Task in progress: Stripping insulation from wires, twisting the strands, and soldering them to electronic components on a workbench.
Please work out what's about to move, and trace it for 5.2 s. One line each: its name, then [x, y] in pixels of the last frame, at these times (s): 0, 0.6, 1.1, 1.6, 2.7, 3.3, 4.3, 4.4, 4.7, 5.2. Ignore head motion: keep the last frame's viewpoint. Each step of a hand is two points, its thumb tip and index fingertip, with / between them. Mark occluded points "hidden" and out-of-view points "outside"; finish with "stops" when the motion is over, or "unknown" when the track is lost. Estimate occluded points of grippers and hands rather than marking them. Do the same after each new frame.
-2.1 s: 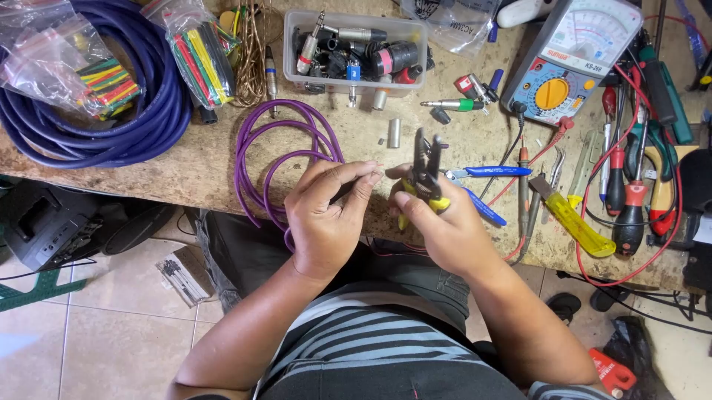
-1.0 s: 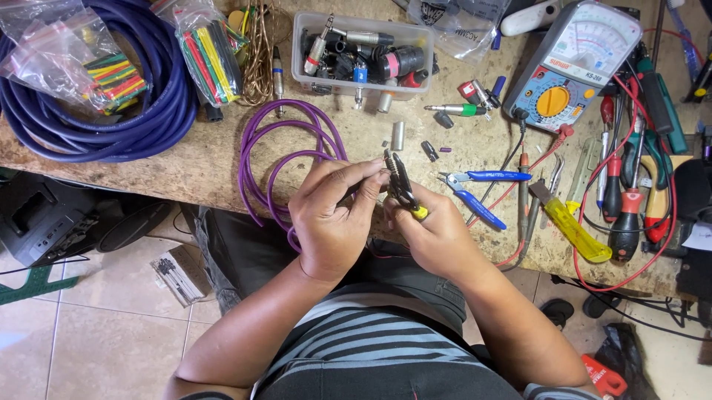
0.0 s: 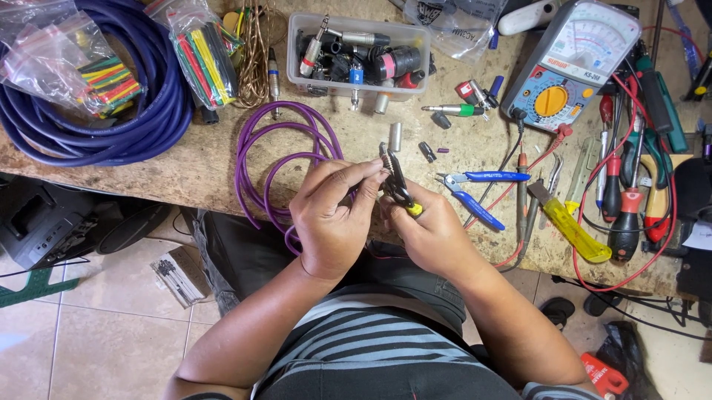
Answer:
yellow-handled wire stripper: [399, 191] [397, 191] [397, 193] [396, 194] [392, 191] [395, 187] [548, 146] [562, 152] [571, 194] [583, 199]
coiled purple cable: [288, 166] [287, 166] [287, 166] [288, 167] [288, 166] [287, 166] [289, 178] [288, 176] [288, 176] [302, 183]
left hand: [383, 168]/[378, 165] [382, 170]/[365, 157] [384, 176]/[367, 160] [380, 175]/[366, 161] [384, 170]/[365, 154] [382, 163]/[377, 161] [345, 174]/[350, 183] [351, 175]/[355, 175] [367, 192]/[364, 173] [382, 190]/[386, 195]
right hand: [396, 207]/[382, 214] [391, 207]/[380, 218] [392, 211]/[381, 218] [390, 215]/[381, 223] [384, 199]/[379, 196] [390, 199]/[383, 178] [501, 150]/[495, 149] [545, 156]/[539, 130] [550, 186]/[605, 174] [426, 197]/[425, 197]

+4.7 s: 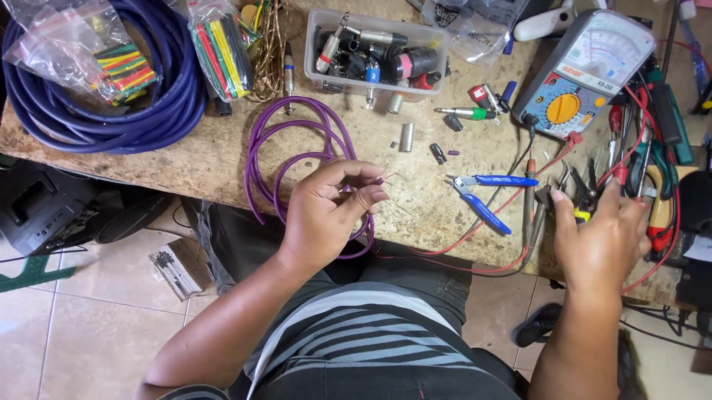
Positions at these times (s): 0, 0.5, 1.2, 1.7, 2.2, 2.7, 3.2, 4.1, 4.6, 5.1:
coiled purple cable: [305, 172] [319, 181] stops
left hand: [383, 192]/[380, 173] [398, 191]/[401, 195] [407, 202]/[411, 200] [401, 208]/[404, 208] [403, 209]/[402, 206] [411, 220]/[415, 215] [406, 211]/[405, 211] [404, 211]/[407, 209] [410, 224]/[411, 208] [400, 210]/[399, 204]
right hand: [560, 193]/[614, 183] [441, 199]/[441, 199] [428, 200]/[428, 198] [433, 195]/[438, 185] [425, 210]/[426, 206] [428, 216]/[425, 227] [438, 224]/[425, 214] [440, 219]/[431, 208] [434, 216]/[427, 212] [442, 209]/[441, 201]

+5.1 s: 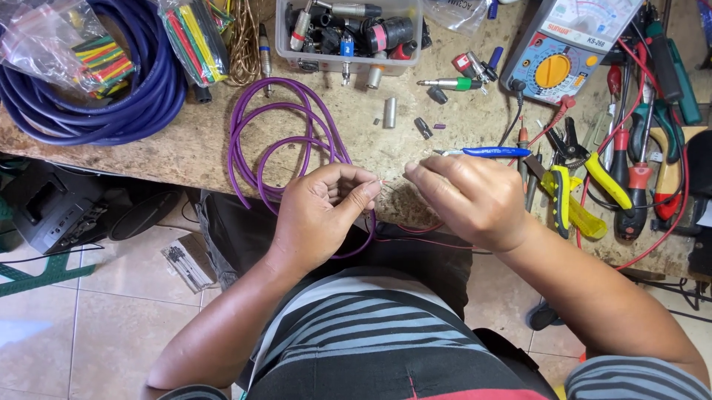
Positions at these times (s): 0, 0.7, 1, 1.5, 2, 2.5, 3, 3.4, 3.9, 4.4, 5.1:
coiled purple cable: [293, 161] [305, 161] [277, 152] [277, 151] [285, 154] [296, 155] stops
left hand: [374, 184]/[375, 178] [349, 99]/[351, 97] [367, 101]/[370, 88] [378, 141]/[379, 129] [385, 145]/[384, 130] [401, 146]/[403, 135] [390, 157]/[389, 149] [376, 146]/[371, 142] [363, 139]/[358, 137] [355, 141]/[349, 137] [358, 147]/[352, 143]
right hand: [416, 180]/[416, 172] [477, 170]/[486, 151] [676, 216]/outside [628, 201]/[673, 180] outside outside outside outside outside outside outside

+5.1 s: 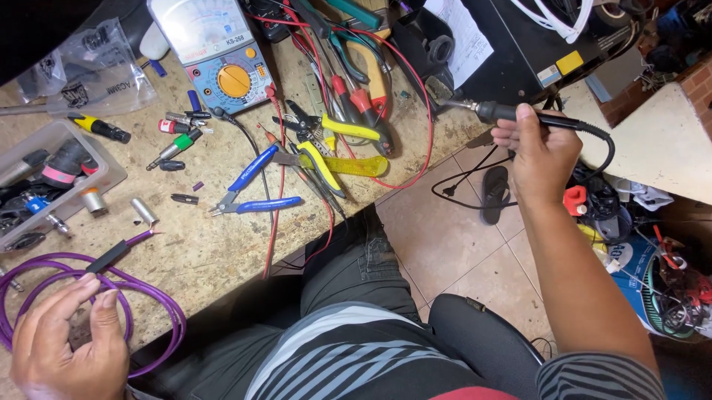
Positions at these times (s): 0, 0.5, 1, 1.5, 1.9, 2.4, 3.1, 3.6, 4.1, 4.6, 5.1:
black soldering iron: [516, 113] [477, 123] [440, 131] [352, 199] [261, 179] [240, 190] [229, 206] [223, 211] stops
thin solder wire: hidden hidden hidden hidden outside outside [111, 306] [118, 305] [118, 308] stops
left hand: [105, 279]/[94, 282] outside/[75, 398] [245, 283]/[245, 267] [175, 312]/[180, 321] outside outside [125, 254]/[126, 256] [133, 253]/[135, 255] [132, 251]/[137, 257] [136, 250]/[140, 256] [130, 255]/[132, 257]

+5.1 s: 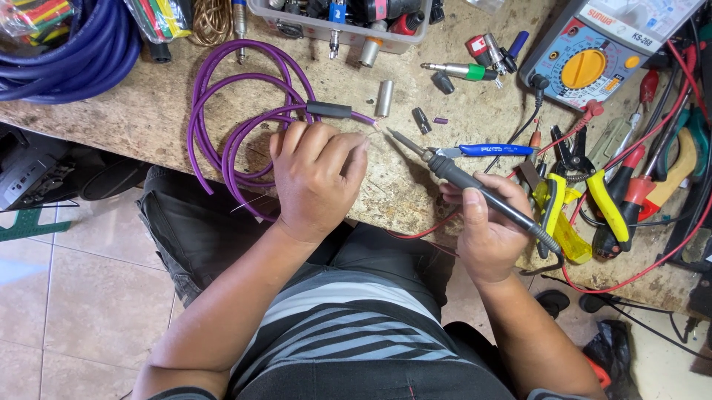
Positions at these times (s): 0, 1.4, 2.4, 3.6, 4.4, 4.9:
black soldering iron: [465, 181] outside [606, 240] [531, 203] [494, 209] [478, 223]
thin solder wire: [307, 169] [259, 173] [237, 173] hidden [206, 201] [270, 156]
left hand: [360, 138]/[359, 140] [339, 124]/[355, 110] [318, 89]/[323, 76] [255, 166]/[217, 133] [201, 220]/[212, 210] [270, 176]/[283, 155]
right hand: [469, 188]/[475, 175] outside [621, 268]/[636, 245] [543, 224]/[557, 200] [508, 222]/[509, 205] [494, 223]/[489, 219]

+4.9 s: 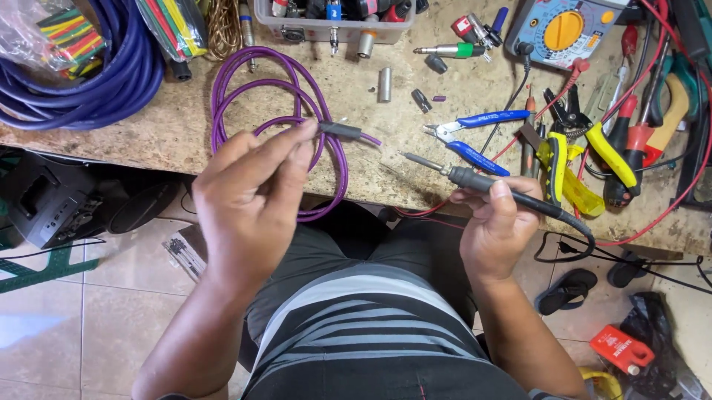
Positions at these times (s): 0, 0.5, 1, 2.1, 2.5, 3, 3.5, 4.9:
black soldering iron: [487, 186] [485, 181] [475, 177] [462, 173] stops
thin solder wire: [295, 133] [316, 164] [322, 162] [318, 161] stops
left hand: [297, 152]/[306, 131] [369, 156]/[361, 154] [362, 153]/[360, 142] [360, 152]/[363, 137] [361, 153]/[363, 135] [362, 152]/[362, 139] [363, 151]/[360, 145] [365, 151]/[360, 150]
right hand: [502, 182]/[497, 181] [500, 179]/[492, 178] [481, 171]/[479, 175] [467, 172]/[467, 169] [467, 172]/[469, 167] [466, 173]/[468, 167] [464, 174]/[468, 168] [460, 178]/[465, 168]

